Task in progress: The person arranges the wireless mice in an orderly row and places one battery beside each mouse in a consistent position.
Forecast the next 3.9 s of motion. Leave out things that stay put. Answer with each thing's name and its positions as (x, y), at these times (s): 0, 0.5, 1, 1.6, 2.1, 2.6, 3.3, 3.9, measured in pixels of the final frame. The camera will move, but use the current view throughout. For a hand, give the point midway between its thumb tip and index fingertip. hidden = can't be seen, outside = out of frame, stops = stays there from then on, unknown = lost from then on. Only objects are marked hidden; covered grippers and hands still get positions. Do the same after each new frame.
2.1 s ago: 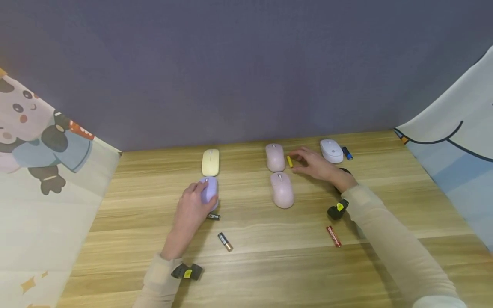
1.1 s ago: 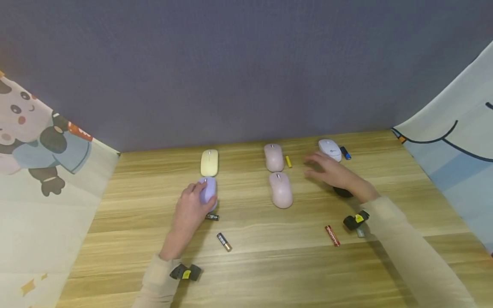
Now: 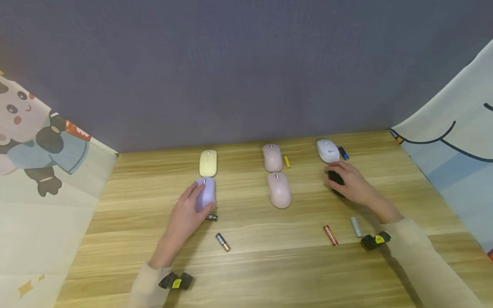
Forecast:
dark green battery: (212, 217) (212, 217) (212, 216) (213, 217) (216, 217) (219, 201) (223, 172) (227, 161)
left hand: (208, 195) (210, 208) (215, 219) (215, 220) (217, 220) (223, 203) (225, 174) (229, 163)

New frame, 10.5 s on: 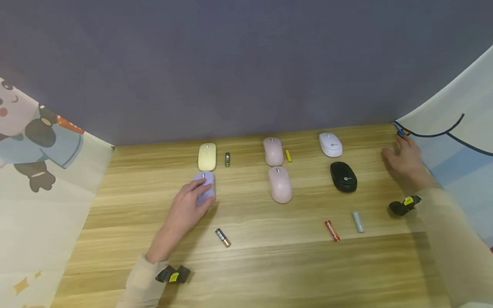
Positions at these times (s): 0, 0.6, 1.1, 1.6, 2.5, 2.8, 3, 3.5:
blue battery: (401, 133) (402, 134) (403, 135) (394, 139) (384, 137) (382, 137) (377, 138) (361, 140)
right hand: (398, 140) (401, 140) (403, 141) (401, 139) (391, 136) (389, 138) (384, 139) (364, 141)

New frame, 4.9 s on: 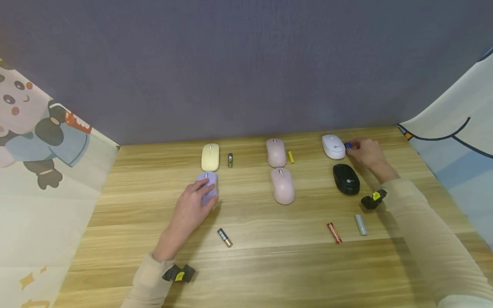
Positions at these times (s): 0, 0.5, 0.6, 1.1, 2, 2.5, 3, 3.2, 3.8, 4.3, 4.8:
light gray battery: (360, 225) (360, 225) (360, 225) (360, 225) (360, 225) (360, 225) (360, 225) (360, 225) (360, 224) (361, 220) (364, 215)
right hand: (354, 146) (353, 146) (353, 146) (355, 146) (367, 154) (370, 169) (368, 198) (367, 207) (359, 221) (361, 225) (366, 220)

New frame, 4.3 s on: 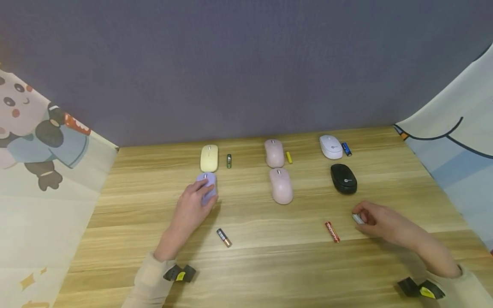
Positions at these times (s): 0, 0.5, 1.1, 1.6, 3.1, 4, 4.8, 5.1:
light gray battery: (358, 219) (362, 214) (367, 189) (364, 178) (361, 176) (364, 180) stops
right hand: (358, 224) (363, 219) (371, 191) (367, 177) (364, 176) (370, 170) (376, 170) (377, 167)

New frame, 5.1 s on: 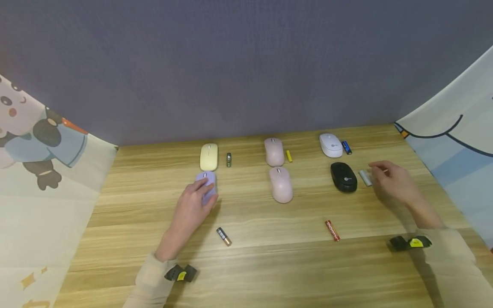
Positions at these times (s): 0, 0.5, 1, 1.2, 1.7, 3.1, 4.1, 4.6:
red battery: (332, 230) (332, 230) (332, 230) (332, 230) (332, 230) (326, 222) (313, 196) (306, 188)
right hand: (377, 166) (370, 169) (353, 186) (348, 194) (338, 215) (328, 225) (313, 193) (305, 185)

